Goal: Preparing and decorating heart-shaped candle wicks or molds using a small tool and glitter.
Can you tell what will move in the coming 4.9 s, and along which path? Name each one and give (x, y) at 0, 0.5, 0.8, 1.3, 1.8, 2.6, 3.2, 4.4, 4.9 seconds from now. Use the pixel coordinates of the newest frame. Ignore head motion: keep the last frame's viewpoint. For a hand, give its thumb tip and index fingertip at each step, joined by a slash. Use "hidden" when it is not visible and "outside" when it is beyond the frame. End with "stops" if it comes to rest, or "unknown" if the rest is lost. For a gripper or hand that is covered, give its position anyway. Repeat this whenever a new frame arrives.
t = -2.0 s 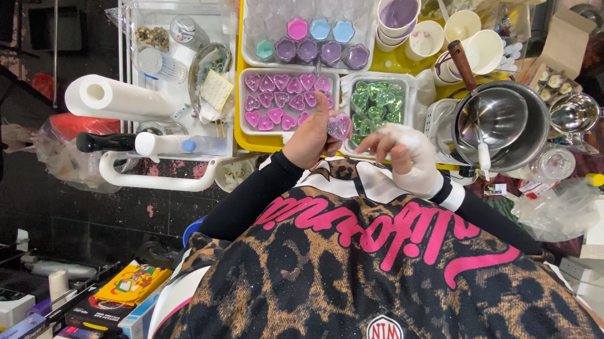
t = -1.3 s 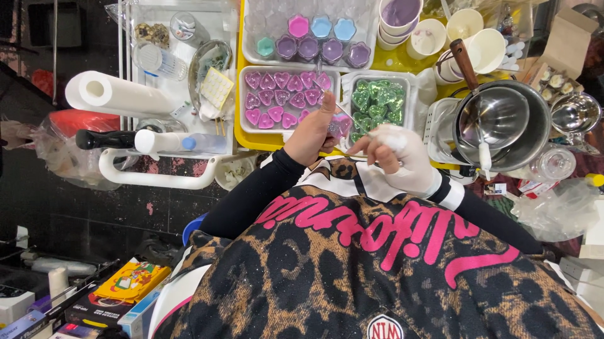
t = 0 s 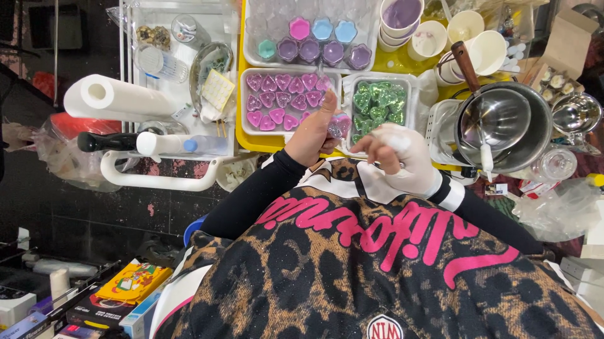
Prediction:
long thin metal stirring tool: (351, 119) (350, 119) (348, 119) (343, 105) (340, 115) (348, 74) (334, 83) (311, 56) (340, 49)
pink heart-shaped glitter candle: (339, 125) (336, 124) (334, 124) (335, 122) (334, 123) (331, 124) (304, 127) (255, 136) (282, 109)
pink heart-shaped glitter candle: (306, 116) (306, 116) (306, 116) (306, 116) (306, 116) hidden hidden (315, 117) (321, 120)
left hand: (326, 93)/(339, 127) (322, 90)/(336, 130) (319, 91)/(333, 126) (314, 93)/(335, 123) (311, 93)/(337, 125) (303, 96)/(340, 118) (271, 110)/(311, 122) (221, 124)/(265, 130) (248, 97)/(290, 101)
right hand: (381, 152)/(376, 161) (367, 147)/(370, 158) (369, 147)/(370, 160) (357, 149)/(362, 154) (351, 152)/(357, 157) (329, 158)/(355, 133) (308, 149)/(331, 124) (311, 123)/(312, 106) (313, 134)/(330, 105)

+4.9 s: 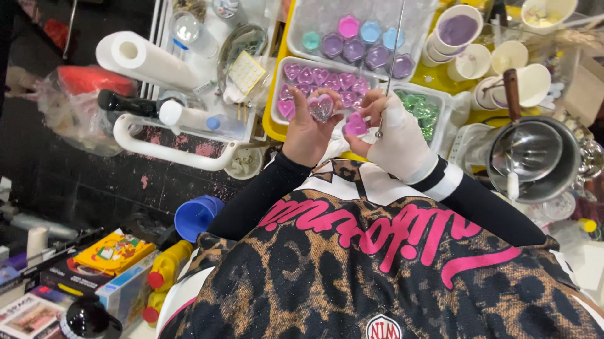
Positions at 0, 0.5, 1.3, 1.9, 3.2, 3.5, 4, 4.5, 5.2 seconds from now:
long thin metal stirring tool: (394, 58) (443, 74) (439, 76) (446, 76) (415, 142) (427, 140) (450, 136) (456, 130) (454, 103)
pink heart-shaped glitter candle: (321, 107) (377, 111) (398, 126) (402, 131) (392, 129) stops
pink heart-shaped glitter candle: (356, 124) (383, 134) (389, 148) (391, 152) (392, 155) (390, 155) (388, 155) stops
left hand: (290, 89)/(330, 100) (349, 85)/(392, 100) (382, 109)/(413, 117) (391, 112)/(426, 112) (408, 139)/(406, 137) (408, 138)/(405, 138) (406, 140)/(404, 139) stops
right hand: (347, 137)/(372, 111) (370, 148)/(405, 135) (402, 139)/(439, 137) (402, 144)/(441, 144) (446, 208)/(439, 200) (456, 207)/(437, 197) (456, 216)/(443, 195) (448, 203)/(446, 194) (448, 196)/(448, 189)

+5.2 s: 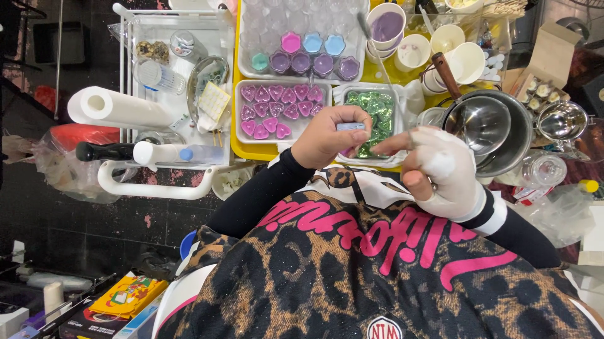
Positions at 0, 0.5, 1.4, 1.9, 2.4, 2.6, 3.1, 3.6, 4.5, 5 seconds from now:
long thin metal stirring tool: (391, 89) (407, 111) (401, 107) (444, 95) (445, 91) (457, 98) (476, 110) (444, 104) (439, 92) (449, 91)
pink heart-shaped glitter candle: (350, 127) (350, 128) (347, 136) (354, 137) (372, 153) (400, 148) (386, 130) (368, 125) hidden hidden
pink heart-shaped glitter candle: (348, 152) (346, 153) (339, 152) (345, 155) (356, 167) (360, 159) (337, 133) (333, 139) (330, 142) (345, 132)
left hand: (365, 134)/(365, 136) (363, 136)/(363, 138) (322, 119)/(362, 141) (324, 125)/(369, 132) (354, 128)/(402, 119) (330, 104)/(395, 123) (278, 97)/(350, 86) (280, 104)/(344, 93) (281, 106)/(342, 96) (292, 104)/(343, 71)
right hand: (401, 177)/(406, 170) (404, 188)/(412, 182) (400, 180)/(402, 152) (380, 148)/(356, 127) (382, 169)/(372, 135) (405, 169)/(401, 124) (381, 145)/(395, 119) (371, 137)/(381, 124) (370, 131)/(377, 122) (357, 162)/(367, 101)

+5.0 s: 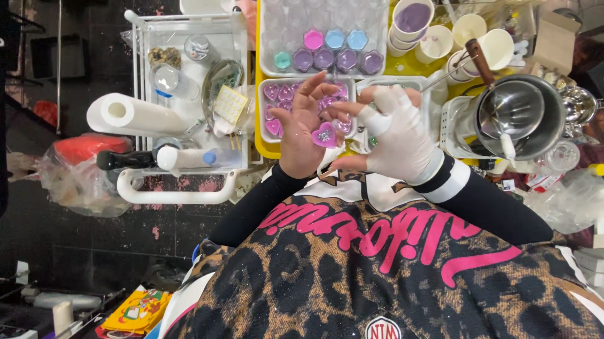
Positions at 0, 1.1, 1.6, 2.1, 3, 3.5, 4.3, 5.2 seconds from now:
long thin metal stirring tool: (421, 91) (454, 93) (415, 108) (387, 119) (401, 113) (412, 92) (368, 122) (391, 120)
pink heart-shaped glitter candle: (325, 136) (344, 125) (351, 114) (348, 113) (347, 111) (345, 110) (334, 121) (333, 120)
left hand: (268, 110)/(321, 75) (322, 114)/(356, 107) (334, 111)/(361, 91) (332, 107)/(357, 91) (330, 105)/(355, 88) (328, 100)/(354, 86) (307, 98)/(356, 117) (302, 87)/(346, 119)
right hand: (336, 165)/(341, 104) (514, 190)/(480, 114) (480, 149)/(432, 153) (442, 146)/(412, 152) (443, 143)/(411, 145) (472, 140)/(430, 137) (414, 141)/(395, 154) (440, 140)/(407, 148)

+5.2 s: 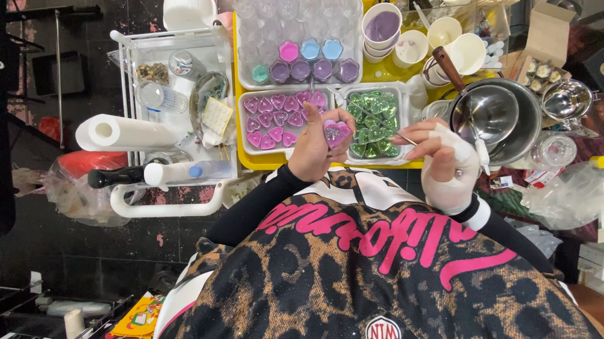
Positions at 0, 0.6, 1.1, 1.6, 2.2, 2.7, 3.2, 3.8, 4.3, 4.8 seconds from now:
long thin metal stirring tool: (394, 133) (372, 140) (378, 136) (376, 141) (385, 139) (372, 134) (380, 113) (395, 106) (376, 140) (362, 142)
pink heart-shaped glitter candle: (336, 133) (338, 133) (336, 133) (338, 134) (338, 136) (347, 150) (348, 145) (338, 135) stops
left hand: (305, 102)/(348, 131) (303, 107)/(350, 132) (301, 111)/(349, 131) (301, 111)/(352, 133) (302, 109)/(352, 135) (329, 118)/(371, 136) (341, 127)/(365, 117) (309, 115)/(353, 131) (304, 118)/(349, 126) (303, 118)/(348, 125)
right hand: (444, 151)/(411, 159) (406, 159)/(391, 166) (409, 156)/(391, 161) (396, 161)/(385, 163) (413, 171)/(390, 160) (350, 168)/(376, 151) (339, 160)/(374, 142) (432, 176)/(406, 158) (395, 180)/(385, 172) (381, 172)/(379, 176)

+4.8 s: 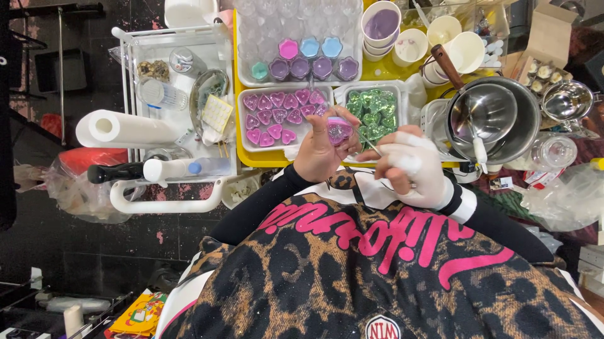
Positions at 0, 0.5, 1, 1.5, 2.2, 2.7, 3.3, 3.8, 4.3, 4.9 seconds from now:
long thin metal stirring tool: (366, 140) (361, 133) (372, 140) (377, 131) (374, 134) (365, 135) (415, 120) (406, 134) (402, 128) (389, 134)
pink heart-shaped glitter candle: (339, 131) (341, 130) (341, 131) (345, 129) (352, 127) (354, 128) (358, 126) (359, 125) (359, 125) (351, 124)
left hand: (307, 116)/(352, 123) (307, 117)/(354, 123) (310, 118)/(353, 123) (311, 121)/(356, 119) (325, 119)/(362, 117) (328, 117)/(364, 110) (347, 134)/(364, 101) (349, 130)/(364, 105) (349, 130)/(364, 105) (343, 132)/(352, 108)
right hand: (385, 170)/(383, 174) (379, 172)/(382, 174) (382, 173)/(381, 173) (384, 170)/(388, 170) (378, 173)/(391, 176) (374, 174)/(377, 165) (455, 151)/(421, 158) (433, 159)/(412, 170) (427, 159)/(412, 167) (402, 157)/(395, 168)

